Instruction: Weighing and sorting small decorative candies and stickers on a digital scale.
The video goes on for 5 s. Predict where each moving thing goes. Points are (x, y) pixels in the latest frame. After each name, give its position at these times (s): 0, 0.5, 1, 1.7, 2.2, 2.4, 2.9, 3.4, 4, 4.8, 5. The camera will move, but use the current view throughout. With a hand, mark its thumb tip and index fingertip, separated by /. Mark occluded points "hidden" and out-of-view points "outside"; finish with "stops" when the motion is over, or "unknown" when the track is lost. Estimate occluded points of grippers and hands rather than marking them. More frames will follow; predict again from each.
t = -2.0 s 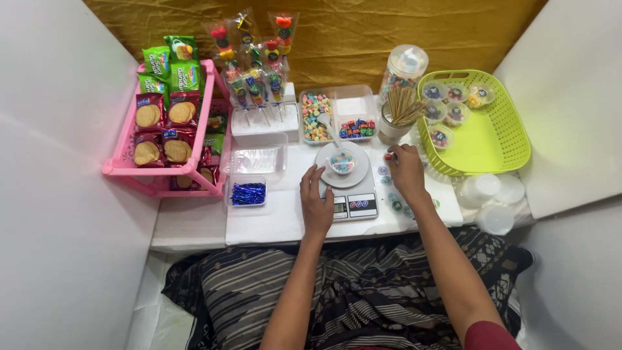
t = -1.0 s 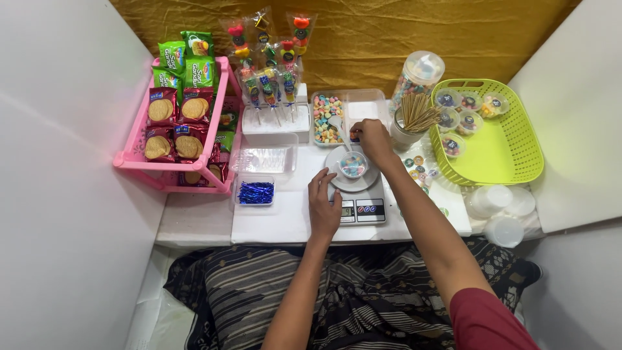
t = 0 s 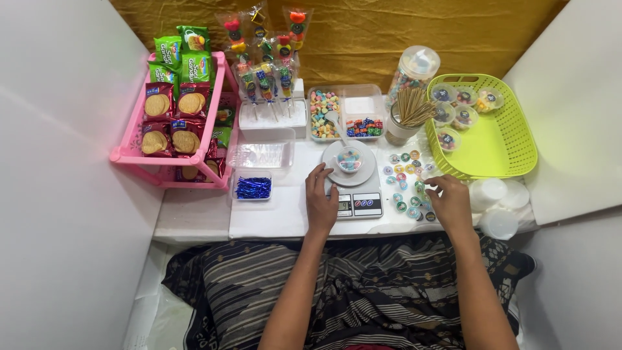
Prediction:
round green sticker: (420, 186) (420, 186) (420, 186) (420, 186) (417, 188) (416, 187) (418, 185) (416, 186) (348, 160) (349, 166) (349, 165)
left hand: (333, 186)/(334, 170) (333, 186)/(335, 174) (333, 186)/(335, 174) (333, 186)/(336, 176) (333, 186)/(335, 176) (333, 186)/(335, 176) (333, 186)/(335, 176) (333, 187)/(334, 174) (346, 193)/(346, 167) stops
right hand: (428, 193)/(425, 185) (436, 201)/(433, 191) (431, 198)/(427, 188) (419, 196)/(422, 187) (418, 195)/(420, 188) (419, 196)/(420, 191) (420, 194)/(421, 191) (419, 191)/(419, 187) (350, 159)/(348, 157) (352, 168)/(349, 165) (352, 167)/(349, 161)

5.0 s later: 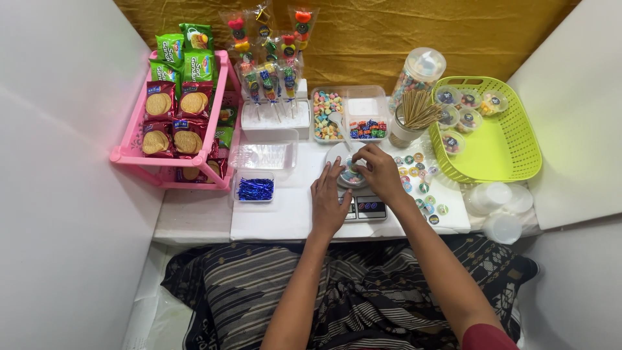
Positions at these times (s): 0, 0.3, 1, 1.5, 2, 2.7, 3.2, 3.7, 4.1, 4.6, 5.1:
clear lidded cup filled with candies: (352, 174) (351, 173) (351, 171) (350, 171) (361, 173) (477, 154) (474, 143) stops
clear plastic cup with hinged lid: hidden hidden hidden hidden hidden hidden hidden hidden (491, 187) (526, 179) (472, 153)
round green sticker: (352, 166) (350, 167) (351, 165) (351, 163) (362, 169) (477, 150) (475, 139) (479, 139) (479, 139) (479, 139) hidden
right hand: (354, 168)/(352, 162) (355, 172)/(354, 168) (357, 176)/(355, 168) (354, 187)/(352, 170) (365, 182)/(368, 179) (481, 163)/(490, 159) (492, 163)/(481, 151) (484, 182)/(502, 170) (481, 196)/(495, 172) (511, 185)/(540, 163) (446, 159)/(475, 143)

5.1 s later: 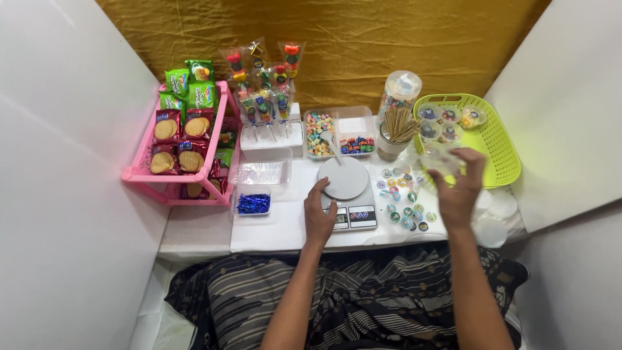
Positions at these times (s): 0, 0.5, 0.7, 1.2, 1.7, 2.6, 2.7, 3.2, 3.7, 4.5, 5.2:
clear plastic cup with hinged lid: (447, 161) (348, 178) (348, 179) (344, 182) stops
left hand: (333, 202)/(329, 183) (335, 203)/(317, 173) (335, 205)/(318, 174) (333, 203)/(317, 176) (329, 201)/(316, 178) stops
right hand: (424, 168)/(449, 152) (341, 187)/(356, 183) (342, 189)/(354, 182) (359, 166)/(360, 160) (335, 162)/(336, 146) (336, 132)/(330, 135) (335, 130)/(331, 137) (339, 128)/(335, 137) (334, 134)/(330, 136) (339, 136)/(329, 132) (345, 130)/(336, 132)

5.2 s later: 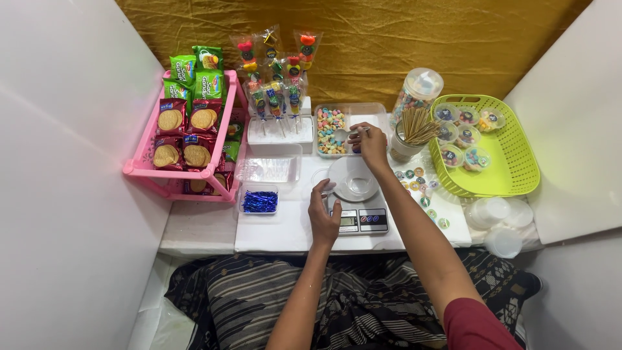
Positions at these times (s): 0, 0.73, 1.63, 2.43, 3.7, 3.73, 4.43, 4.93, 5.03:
right hand: (361, 128)/(350, 129) (359, 132)/(348, 130) (358, 130)/(347, 130) (385, 129)/(370, 131) (357, 128)/(346, 133) (358, 127)/(347, 132) (353, 127)/(343, 125) (349, 129)/(342, 131) (350, 128)/(342, 131)

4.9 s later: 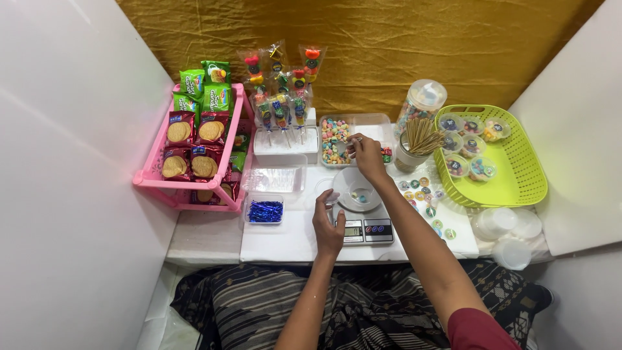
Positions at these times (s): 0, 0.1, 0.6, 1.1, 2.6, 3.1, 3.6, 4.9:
small clear plastic spoon: (343, 147) (344, 147) (347, 147) (349, 144) (348, 149) (346, 151) (344, 153) (371, 180)
right hand: (353, 139)/(346, 141) (354, 137)/(346, 141) (359, 139)/(349, 142) (372, 135)/(360, 138) (359, 135)/(350, 144) (367, 139)/(355, 142) (365, 143)/(353, 146) (386, 182)/(375, 181)

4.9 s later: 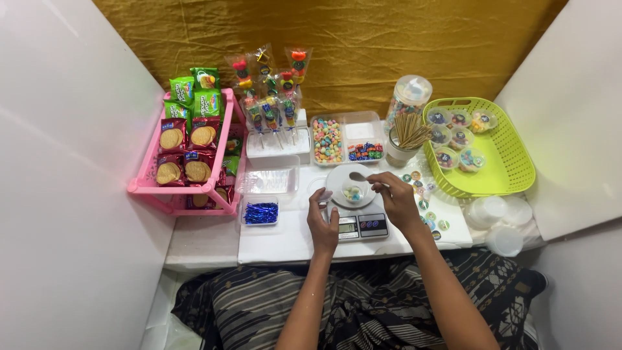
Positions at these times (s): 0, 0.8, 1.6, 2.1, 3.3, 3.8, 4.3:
small clear plastic spoon: (362, 178) (337, 147) (342, 150) (350, 160) (347, 162) (339, 155) (338, 154)
left hand: (336, 208)/(325, 189) (336, 209)/(325, 188) (335, 207)/(324, 186) (341, 218)/(332, 196) (345, 219)/(337, 199) (342, 214)/(334, 196) (340, 214)/(332, 196)
right hand: (376, 180)/(366, 179) (337, 139)/(337, 143) (364, 151)/(367, 141) (395, 166)/(396, 154) (356, 177)/(349, 162) (342, 146)/(343, 143) (342, 145)/(338, 148)

